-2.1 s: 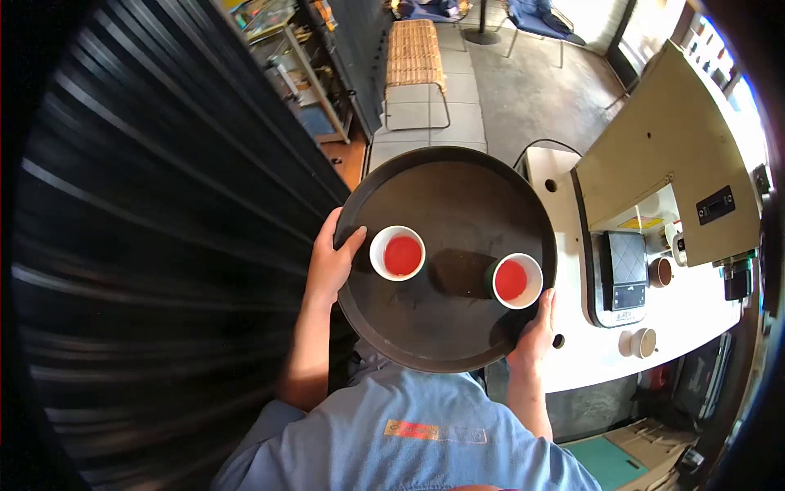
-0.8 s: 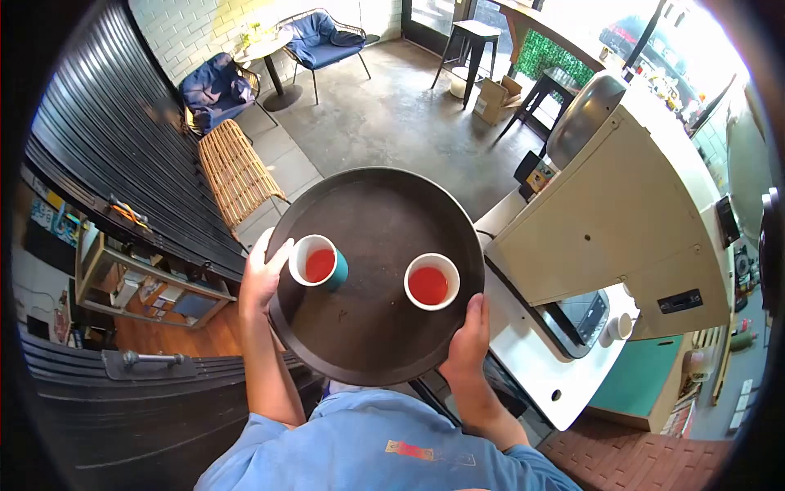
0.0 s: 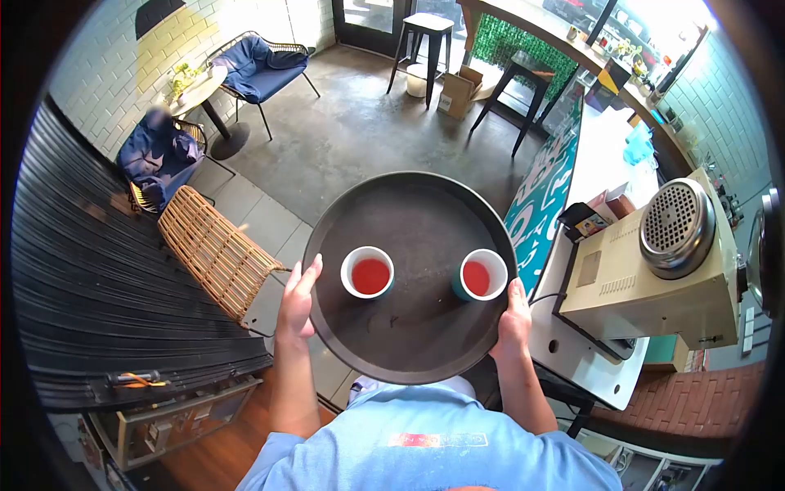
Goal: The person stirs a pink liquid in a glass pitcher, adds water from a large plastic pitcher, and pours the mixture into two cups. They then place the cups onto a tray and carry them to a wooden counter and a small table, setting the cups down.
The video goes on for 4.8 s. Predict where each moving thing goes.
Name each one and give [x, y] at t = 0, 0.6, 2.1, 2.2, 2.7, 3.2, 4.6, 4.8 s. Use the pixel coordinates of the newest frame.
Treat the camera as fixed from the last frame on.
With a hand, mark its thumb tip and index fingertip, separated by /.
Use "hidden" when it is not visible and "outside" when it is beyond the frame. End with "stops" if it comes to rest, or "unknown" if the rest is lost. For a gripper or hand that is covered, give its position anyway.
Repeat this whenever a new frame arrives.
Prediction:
round dark serving tray: [410, 277] [431, 185] [494, 47] [501, 45] [521, 28] [527, 22] [532, 25] [527, 21]
teal paper cup: [481, 275] [481, 275] [534, 89] [547, 79] [602, 61] [614, 73] [616, 64] [614, 63]
left hand: [315, 257]/[307, 254] [356, 163]/[383, 169] [462, 27]/[472, 34] [470, 25]/[480, 32] [492, 8]/[500, 13] [500, 3]/[508, 8] stops
right hand: [518, 278]/[503, 266] [521, 193]/[511, 193] [520, 36]/[534, 37] [533, 30]/[546, 32] [582, 33]/[591, 37] [599, 50]/[610, 57] [616, 54]/[629, 63] [576, 18]/[581, 18]

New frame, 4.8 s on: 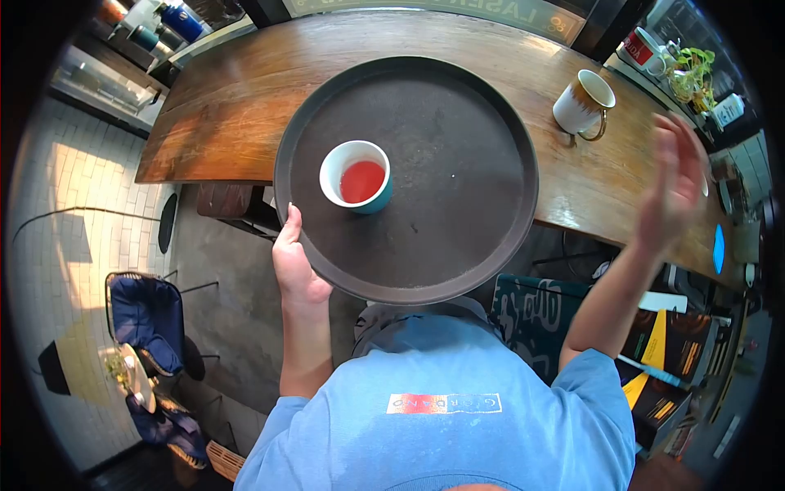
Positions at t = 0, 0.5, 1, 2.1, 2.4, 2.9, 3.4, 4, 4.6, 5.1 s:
round dark serving tray: [406, 179] [334, 191] [282, 179] [217, 239] [219, 248] [221, 324] [227, 418] [204, 461] [156, 439] [146, 436]
teal paper cup: [357, 176] [336, 184] [416, 22] [352, 61] [335, 74] [335, 74] [335, 74] [335, 74] hidden hidden
left hand: [292, 203]/[323, 185] [245, 196]/[276, 180] [193, 232]/[212, 211] [169, 316]/[178, 292] [173, 319]/[183, 297] [211, 400]/[211, 376] [258, 466]/[252, 456] outside/[234, 489] [182, 477]/[180, 471] [165, 466]/[165, 460]
right hand: [654, 135]/[672, 119] [289, 228]/[288, 149] [353, 47]/outside [330, 81]/[365, 38] [306, 122]/[336, 72] [269, 233]/[266, 242] [216, 357]/[221, 358] [183, 428]/[186, 421] [140, 402]/[145, 400] [133, 409]/[136, 407]

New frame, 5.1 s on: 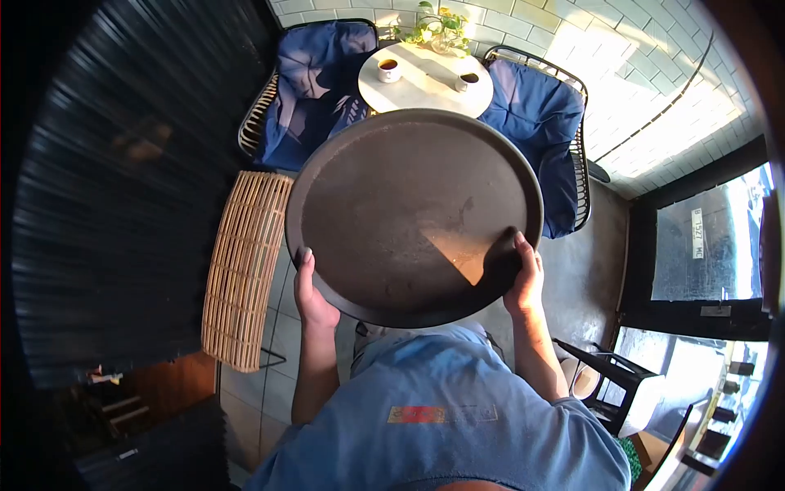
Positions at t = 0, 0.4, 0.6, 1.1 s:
round dark serving tray: [415, 218] [365, 133] [359, 125] [368, 83]
left hand: [302, 252]/[316, 234] [271, 156]/[292, 152] [274, 142]/[289, 138] [309, 74]/[309, 85]
right hand: [521, 235]/[508, 228] [470, 140]/[458, 138] [483, 116]/[454, 117] [467, 95]/[469, 105]

